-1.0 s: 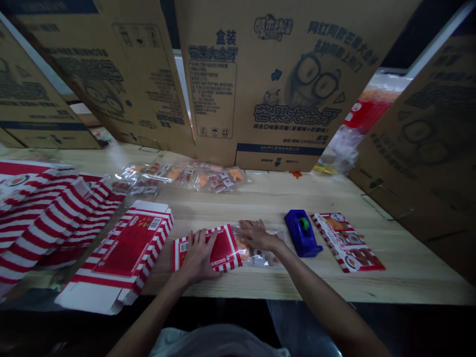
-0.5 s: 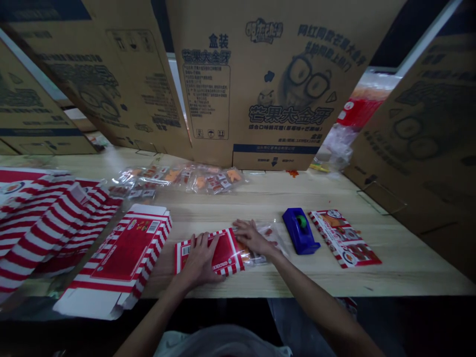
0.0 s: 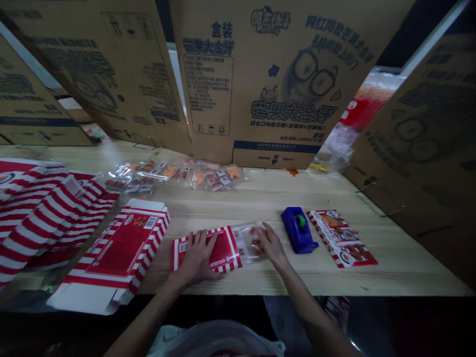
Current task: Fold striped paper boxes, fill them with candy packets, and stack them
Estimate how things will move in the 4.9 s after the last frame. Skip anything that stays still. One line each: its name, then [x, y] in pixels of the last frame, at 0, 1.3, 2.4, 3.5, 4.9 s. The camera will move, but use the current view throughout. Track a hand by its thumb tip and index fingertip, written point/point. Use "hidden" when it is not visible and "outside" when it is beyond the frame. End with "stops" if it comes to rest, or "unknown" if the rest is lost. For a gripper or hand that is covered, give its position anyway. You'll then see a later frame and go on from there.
red and white striped paper box: [207, 251] [215, 291] [211, 301] [211, 304] [236, 301]
left hand: [219, 275]/[215, 234] [210, 274]/[207, 255] [207, 259]/[206, 262] [207, 264]/[211, 262] [225, 257]/[222, 257]
right hand: [257, 230]/[257, 224] [237, 260]/[237, 251] [228, 257]/[232, 262] [229, 263]/[229, 263] [316, 255]/[315, 258]

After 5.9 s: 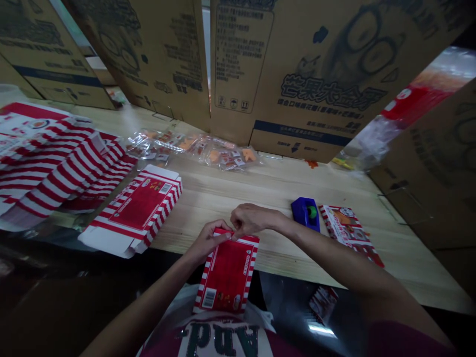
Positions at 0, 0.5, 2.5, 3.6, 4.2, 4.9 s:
red and white striped paper box: [228, 273] [229, 272] [362, 228] stops
red and white striped paper box: [138, 209] [138, 209] [141, 179] [236, 206] [226, 246] [227, 250]
left hand: [232, 235]/[230, 235] [231, 239]/[230, 237] [159, 199]/[127, 159] [215, 218]/[207, 226] [215, 212]/[217, 203] [223, 209]/[222, 208]

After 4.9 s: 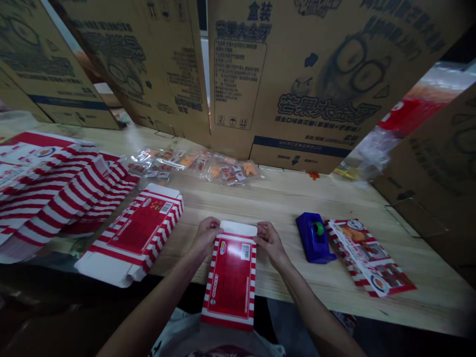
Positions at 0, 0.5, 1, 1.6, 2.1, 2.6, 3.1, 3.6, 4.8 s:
red and white striped paper box: [231, 276] [232, 285] [237, 278] [233, 283] [234, 289] [235, 291] [233, 287] [229, 270] [212, 281]
left hand: [226, 228]/[224, 228] [229, 232]/[225, 238] unknown
right hand: [253, 236]/[255, 228] [252, 239]/[254, 245] [247, 232]/[250, 235] [253, 245]/[248, 243] [251, 251]/[251, 250] [253, 249]/[256, 255] [256, 257]/[251, 254] [334, 245]/[333, 248] [330, 267]/[329, 271]

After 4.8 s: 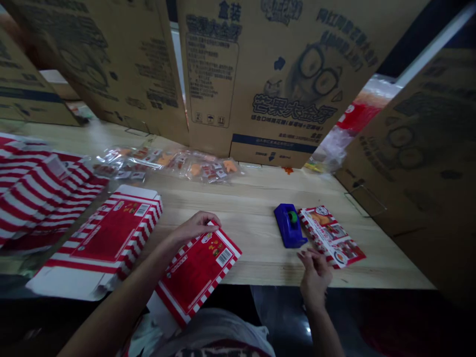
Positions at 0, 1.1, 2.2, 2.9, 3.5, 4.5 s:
red and white striped paper box: [195, 277] [219, 256] [202, 237] [196, 235] [200, 235] [207, 236]
clear candy packet: [214, 170] [214, 170] [232, 169] [254, 234] [248, 226] hidden
left hand: [222, 229]/[220, 228] [205, 210]/[202, 207] [209, 258]/[209, 224] [204, 250]/[204, 216] [206, 254]/[208, 218] [217, 244]/[199, 212]
right hand: [302, 248]/[302, 251] [246, 216]/[232, 222] [246, 163]/[248, 161] [247, 209]/[236, 205] [231, 222]/[221, 221] [234, 230]/[246, 230]

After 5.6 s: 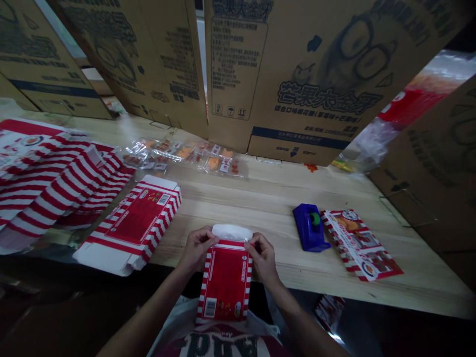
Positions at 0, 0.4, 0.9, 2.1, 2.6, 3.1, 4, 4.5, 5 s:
red and white striped paper box: [225, 278] [225, 279] [223, 285] [234, 278] [241, 278] [248, 287] [243, 284] stops
left hand: [220, 239]/[214, 245] [219, 240]/[220, 235] [221, 242]/[221, 247] [230, 243]/[229, 242] [232, 241]/[231, 238] [239, 249]/[233, 248] [236, 249]/[232, 243] [235, 250]/[236, 245] [235, 251]/[234, 247]
right hand: [247, 242]/[252, 245] [245, 242]/[245, 243] [241, 247]/[242, 249] [251, 245]/[246, 244] [324, 235]/[323, 240] [328, 253]/[325, 256] [266, 252]/[273, 249] [266, 248]/[271, 248] [260, 256]/[266, 249]

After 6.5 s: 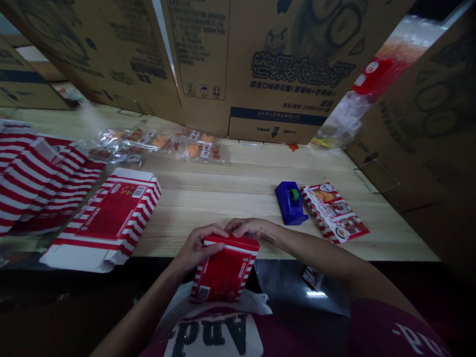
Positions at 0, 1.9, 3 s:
red and white striped paper box: [225, 269] [330, 197] [330, 197]
red and white striped paper box: [108, 217] [115, 201] [219, 210]
left hand: [225, 245]/[228, 240] [124, 205]/[82, 165] [191, 196]/[192, 185]

